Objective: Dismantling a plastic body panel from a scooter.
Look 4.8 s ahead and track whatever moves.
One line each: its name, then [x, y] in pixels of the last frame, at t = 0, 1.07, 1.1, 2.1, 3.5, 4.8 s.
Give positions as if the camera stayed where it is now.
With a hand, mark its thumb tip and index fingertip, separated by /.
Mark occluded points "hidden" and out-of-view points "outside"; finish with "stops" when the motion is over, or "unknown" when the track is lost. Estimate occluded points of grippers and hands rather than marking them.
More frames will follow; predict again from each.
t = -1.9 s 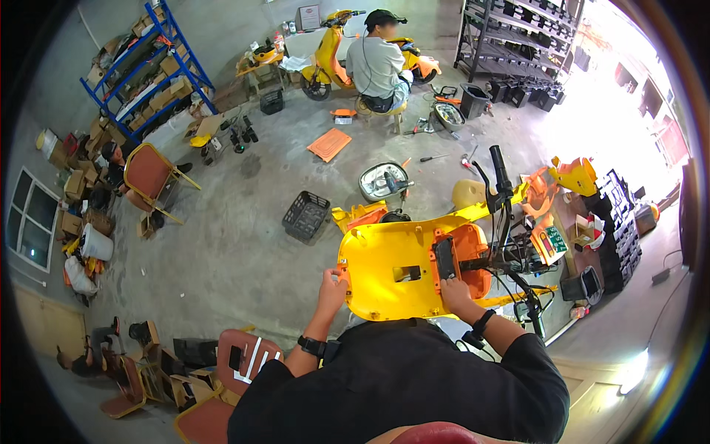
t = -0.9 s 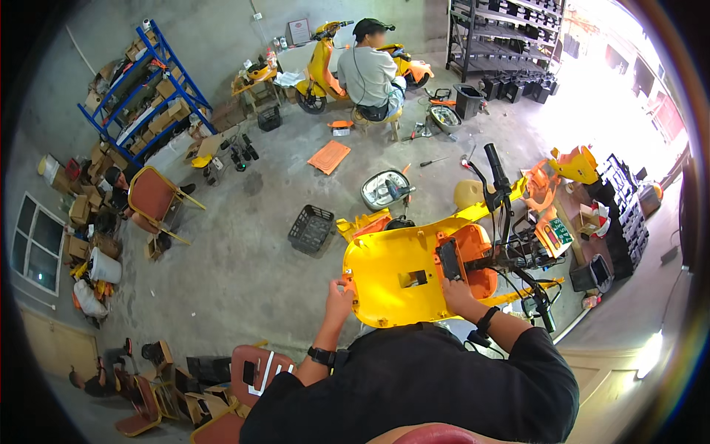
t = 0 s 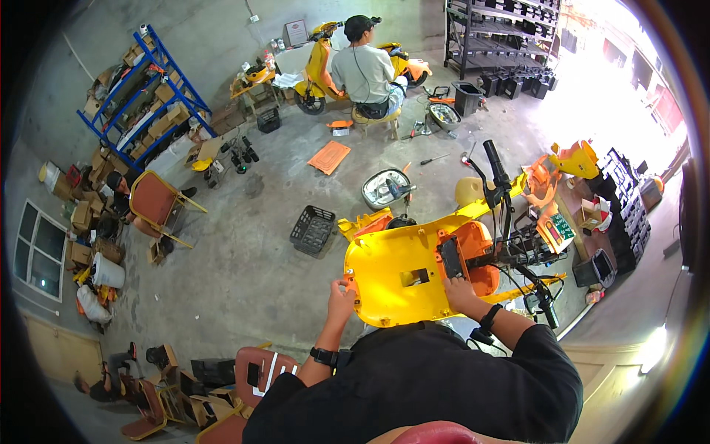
left hand: [352, 289]/[345, 284] [350, 289]/[344, 283] [350, 289]/[344, 283] [353, 288]/[346, 284] [400, 278]/[409, 284] [379, 291]/[384, 285]
right hand: [451, 294]/[451, 286] [452, 292]/[452, 285] [452, 292]/[453, 285] [452, 295]/[450, 287] [401, 300]/[401, 295] [474, 280]/[474, 279]

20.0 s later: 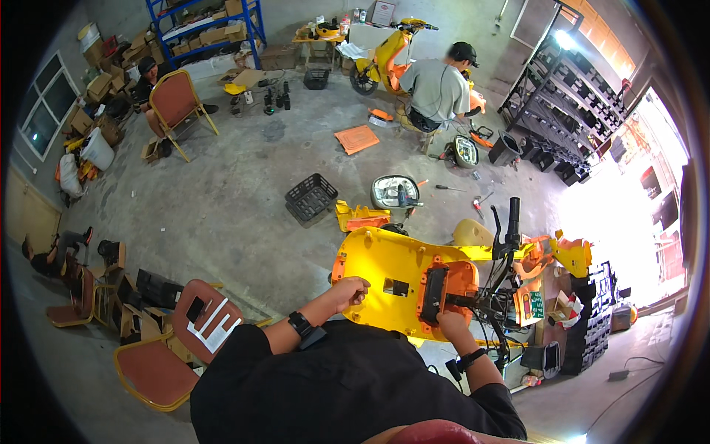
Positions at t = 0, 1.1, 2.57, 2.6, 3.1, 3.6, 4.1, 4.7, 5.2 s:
small metal screw: hidden hidden hidden hidden hidden [431, 312] [390, 300] hidden hidden
left hand: [363, 288]/[369, 286] [360, 288]/[367, 285] [363, 287]/[368, 286] [363, 287]/[368, 286] [362, 287]/[369, 285] [367, 290]/[373, 290] [394, 295]/[396, 303] [380, 291]/[376, 299] [376, 292]/[374, 299]
right hand: [442, 321]/[442, 321] [439, 320]/[441, 319] [437, 322]/[442, 323] [438, 322]/[443, 322] [438, 322]/[441, 318] [431, 318]/[434, 316] [397, 303]/[399, 300] [451, 262]/[450, 262] [454, 259]/[455, 256]

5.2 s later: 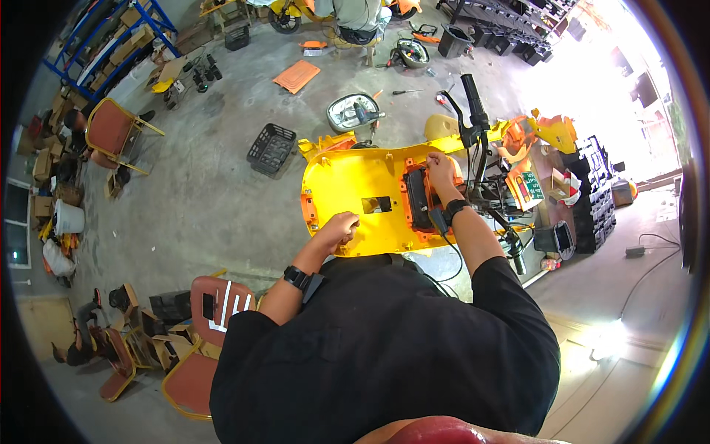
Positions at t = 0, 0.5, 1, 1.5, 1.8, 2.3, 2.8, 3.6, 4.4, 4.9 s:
right hand: [428, 158]/[430, 155] [428, 162]/[430, 159] [427, 159]/[428, 155] [425, 165]/[432, 169] [428, 165]/[428, 164] [428, 168]/[430, 170] [425, 164]/[426, 163] [425, 167]/[427, 169] [422, 170]/[425, 171] [417, 172]/[423, 172]

